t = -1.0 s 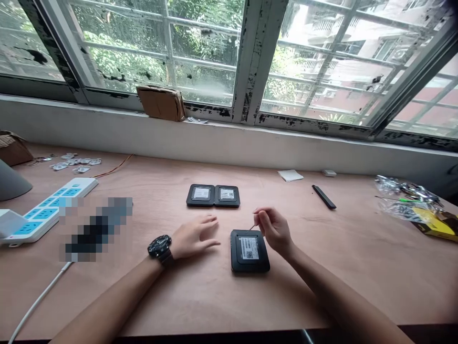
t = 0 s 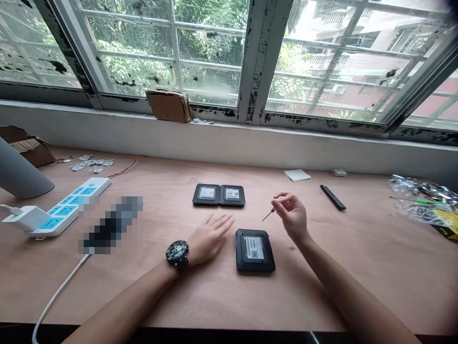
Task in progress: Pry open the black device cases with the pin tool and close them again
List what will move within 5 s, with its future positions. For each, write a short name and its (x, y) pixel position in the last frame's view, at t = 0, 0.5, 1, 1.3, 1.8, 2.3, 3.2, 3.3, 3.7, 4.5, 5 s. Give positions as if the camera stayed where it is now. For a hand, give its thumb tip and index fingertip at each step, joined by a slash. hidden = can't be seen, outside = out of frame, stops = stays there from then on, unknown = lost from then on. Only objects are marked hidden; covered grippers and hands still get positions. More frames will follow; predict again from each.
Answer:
black device case: (255, 250) (248, 247) (223, 237) (181, 219) (184, 192) (207, 191) (218, 192) stops
black device case: (232, 196) (232, 196) (232, 196) (232, 196) (233, 195) (254, 220) (255, 244) (255, 243) (254, 243) (260, 243) (261, 242)
black device case: (207, 194) (207, 194) (207, 194) (207, 194) (207, 194) (230, 194) (242, 195) stops
thin red-handled pin tool: (270, 213) (279, 218) (281, 219) (278, 219) (287, 219) (287, 219) (281, 220) (280, 220) (279, 212) (275, 224) (274, 221)
left hand: (224, 237)/(237, 220) (237, 273)/(253, 255) (236, 259)/(242, 234) (195, 230)/(195, 208) (199, 206)/(197, 183) (221, 206)/(222, 188) (240, 217)/(241, 210) (252, 241)/(250, 223) (243, 257)/(249, 224) (252, 270)/(253, 230) (254, 269)/(253, 230)
right hand: (272, 203)/(279, 205) (277, 218)/(278, 219) (275, 221)/(275, 221) (271, 220)/(269, 219) (236, 216)/(235, 200) (251, 254)/(252, 226) (278, 220)/(274, 216) (277, 222)/(274, 222) (278, 215)/(277, 215) (283, 221)/(275, 215) (279, 214)/(271, 209)

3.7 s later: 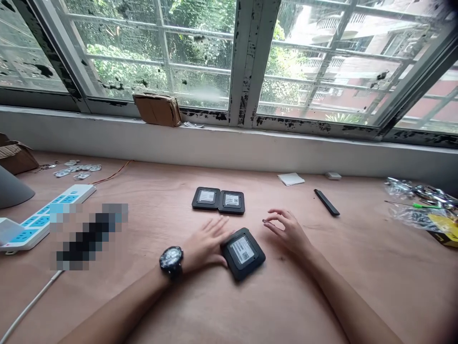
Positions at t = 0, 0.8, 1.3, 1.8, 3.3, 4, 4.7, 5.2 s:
thin red-handled pin tool: (269, 221) (263, 234) (261, 232) (258, 228) (280, 223) (295, 228) stops
left hand: (231, 270)/(238, 234) (238, 285)/(242, 240) (240, 284)/(241, 240) (222, 271)/(227, 230) (227, 268)/(232, 230) (241, 277)/(243, 227) (237, 276)/(239, 224) (240, 275)/(243, 225)
right hand: (268, 223)/(268, 223) (271, 231)/(264, 225) (266, 224)/(259, 218) (272, 214)/(262, 216) (276, 224)/(273, 223) (257, 239)/(259, 234) (239, 240)/(252, 232) (244, 240)/(251, 233)

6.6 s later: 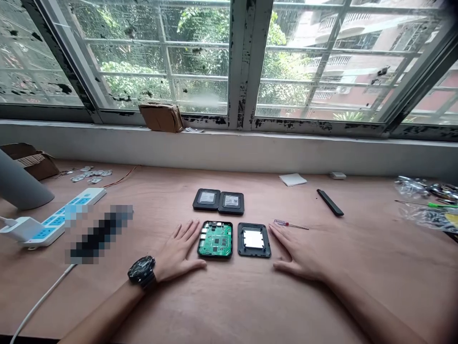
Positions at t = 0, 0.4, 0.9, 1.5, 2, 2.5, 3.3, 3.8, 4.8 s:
black device case: (215, 240) (215, 240) (227, 240) (232, 246) (232, 245) (231, 245) (235, 242) stops
black case cover: (254, 240) (254, 240) (267, 237) (235, 241) (233, 243) (232, 243) hidden hidden hidden
left hand: (204, 263)/(203, 225) (204, 264)/(203, 223) (216, 264)/(215, 214) (203, 235)/(202, 209) (205, 236)/(207, 218) (205, 236)/(207, 219) (219, 264)/(229, 255) stops
right hand: (277, 262)/(272, 226) (274, 266)/(269, 225) (277, 248)/(276, 212) (222, 264)/(219, 223) (219, 265)/(217, 230) (218, 265)/(217, 229) (242, 276)/(243, 227) (241, 267)/(240, 230) (241, 265)/(240, 230)

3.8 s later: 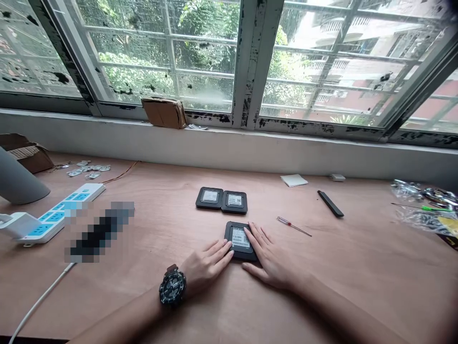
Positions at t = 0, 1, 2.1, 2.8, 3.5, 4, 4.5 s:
black device case: (241, 241) (241, 241) (244, 251) (243, 251) (242, 251) (242, 251) (246, 253)
thin red-handled pin tool: (293, 226) (293, 226) (271, 223) (261, 226) (246, 222) (235, 225) (279, 211)
left hand: (222, 261)/(234, 254) (223, 260)/(234, 253) (231, 269)/(233, 234) (227, 254)/(229, 230) (209, 229)/(210, 216) (206, 228)/(209, 218) (218, 259)/(237, 246)
right hand: (245, 266)/(244, 230) (246, 264)/(245, 230) (278, 218)/(275, 213) (267, 223)/(260, 217) (256, 210)/(252, 210) (240, 217)/(233, 216) (275, 211)/(280, 210)

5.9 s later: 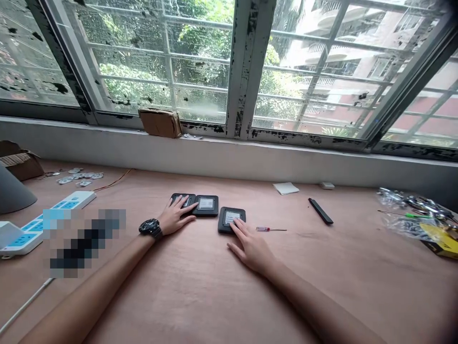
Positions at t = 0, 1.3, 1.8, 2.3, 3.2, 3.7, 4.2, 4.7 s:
black device case: (206, 204) (228, 210) stops
black device case: (182, 202) (203, 207) stops
black device case: (232, 220) (239, 259) stops
thin red-handled pin tool: (270, 229) (263, 224) (257, 236) (255, 235) (233, 233) (258, 218) (286, 236) (286, 236)
left hand: (195, 217)/(197, 203) (230, 259)/(231, 231) (235, 268)/(233, 244) (229, 273)/(231, 243) (213, 246)/(218, 238) (214, 247)/(219, 239) (235, 295)/(237, 236) (234, 285)/(234, 233)
right hand: (230, 246)/(229, 224) (260, 225)/(259, 225) (264, 229)/(261, 225) (261, 226)/(253, 222) (238, 223)/(230, 214) (258, 215)/(251, 209) (253, 245)/(251, 238) (234, 249)/(247, 240)

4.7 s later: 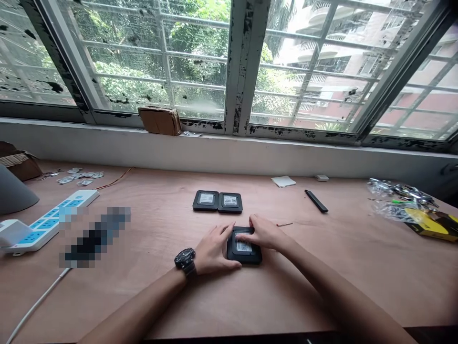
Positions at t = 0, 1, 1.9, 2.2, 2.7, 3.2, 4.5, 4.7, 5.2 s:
black device case: (244, 246) (232, 241) (215, 242) (215, 242) (215, 242) (215, 242) (232, 239) stops
black case cover: (244, 244) (246, 233) (249, 241) (249, 242) (249, 242) (251, 241) (231, 236) stops
left hand: (240, 268)/(238, 221) (234, 263)/(224, 216) (209, 271)/(206, 220) (202, 267)/(202, 225) (204, 267)/(203, 224) (204, 266)/(205, 223) (210, 241)/(213, 220) stops
right hand: (238, 236)/(250, 229) (242, 226)/(249, 221) (266, 239)/(259, 241) (267, 235)/(259, 227) (266, 266)/(256, 221) (264, 258)/(257, 219) (224, 258)/(219, 222) (223, 257)/(219, 223) (221, 253)/(220, 222)

